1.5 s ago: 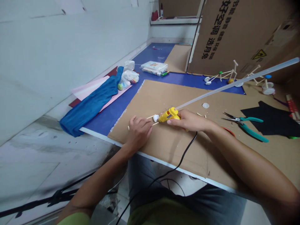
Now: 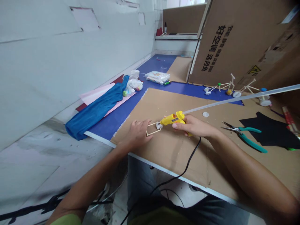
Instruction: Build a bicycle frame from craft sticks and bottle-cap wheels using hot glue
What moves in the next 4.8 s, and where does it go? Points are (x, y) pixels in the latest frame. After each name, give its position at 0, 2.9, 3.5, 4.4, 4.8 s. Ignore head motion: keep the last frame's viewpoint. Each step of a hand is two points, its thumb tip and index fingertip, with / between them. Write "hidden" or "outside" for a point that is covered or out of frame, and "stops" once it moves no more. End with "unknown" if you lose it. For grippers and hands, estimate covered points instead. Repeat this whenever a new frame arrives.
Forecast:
yellow hot glue gun: (174, 118) (178, 124) (178, 121) stops
stick fork with white bottle-cap wheel: (151, 129) (156, 133) stops
left hand: (150, 134)/(151, 122) (158, 141)/(155, 125) (151, 141)/(150, 124) (143, 131)/(147, 129) (144, 131)/(147, 129)
right hand: (172, 127)/(173, 129) (177, 132)/(181, 134) (177, 129)/(183, 132) (177, 129)/(182, 132) (176, 129)/(180, 131)

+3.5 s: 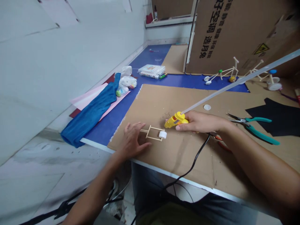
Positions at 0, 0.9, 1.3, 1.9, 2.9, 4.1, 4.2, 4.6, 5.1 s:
yellow hot glue gun: (176, 120) (176, 121) (176, 120) (163, 119) stops
left hand: (150, 143)/(146, 125) (141, 132)/(144, 129) stops
right hand: (175, 130)/(183, 131) (175, 130)/(181, 131) (174, 129)/(179, 131) (160, 126)/(163, 129) (158, 125)/(169, 130) (159, 126)/(169, 130) (159, 126)/(170, 130) (157, 125)/(162, 128) (157, 126)/(157, 126)

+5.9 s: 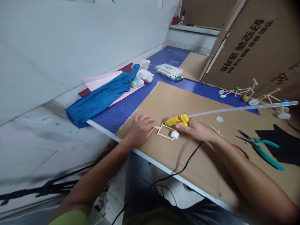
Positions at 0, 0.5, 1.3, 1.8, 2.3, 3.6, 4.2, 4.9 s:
yellow hot glue gun: (178, 120) (177, 121) (177, 121) (178, 120) (178, 120) (174, 129) stops
right hand: (175, 126)/(172, 128) (175, 127)/(173, 129) (175, 127)/(182, 134) (175, 127)/(178, 133) (174, 126)/(177, 132) (173, 138)/(165, 131) (172, 137)/(171, 135) (171, 137)/(169, 134)

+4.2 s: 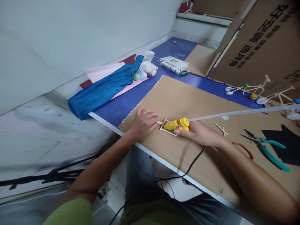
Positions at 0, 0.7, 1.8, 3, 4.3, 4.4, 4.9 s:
yellow hot glue gun: (178, 124) (177, 126) (177, 126) (230, 132) (228, 140) (226, 138) (209, 126)
stick fork with white bottle-cap wheel: (164, 126) (164, 126) (164, 126) (167, 126) (168, 127) (169, 126) (165, 118)
left hand: (156, 123)/(160, 122) (156, 123)/(159, 121) (156, 123)/(160, 121) (154, 124)/(158, 116) (166, 133)/(176, 120) (165, 132)/(175, 119) (163, 123)/(170, 110)
right hand: (176, 133)/(174, 131) (175, 133)/(173, 130) (174, 133)/(175, 132) (217, 135)/(209, 141) (217, 141)/(207, 139) (215, 142)/(204, 138) (202, 130)/(204, 123)

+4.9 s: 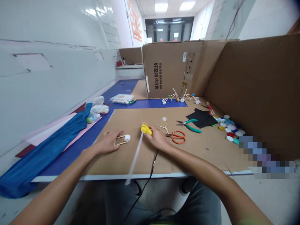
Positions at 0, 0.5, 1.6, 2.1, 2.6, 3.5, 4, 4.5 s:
yellow hot glue gun: (146, 129) (141, 126) (138, 127) (141, 128) stops
stick fork with white bottle-cap wheel: (120, 140) (119, 132) (117, 129) (124, 123) (139, 119) (147, 122) (152, 120) (154, 121)
left hand: (119, 145)/(124, 132) (118, 136)/(121, 124) (119, 133)/(119, 121) (126, 125)/(124, 111) (139, 119)/(138, 112) (142, 119)/(142, 115) (145, 117)/(149, 118) (147, 120)/(153, 118)
right hand: (145, 134)/(147, 129) (143, 131)/(145, 126) (138, 133)/(143, 127) (149, 132)/(148, 127) (143, 132)/(143, 129) (160, 130)/(158, 126) (176, 120)/(163, 124) (174, 108)/(164, 119)

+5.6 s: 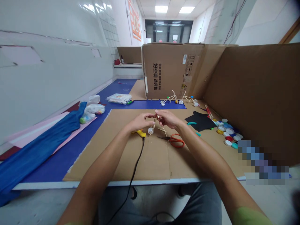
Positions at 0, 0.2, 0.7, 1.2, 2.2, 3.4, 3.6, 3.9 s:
short wooden stick: (165, 132) (165, 132) (165, 132) (165, 132) (162, 130) (161, 116) stops
right hand: (153, 110)/(156, 117) (153, 110)/(156, 117) (152, 111)/(156, 118) (159, 109)/(159, 115) (164, 135)/(162, 130) (165, 118)/(162, 119) stops

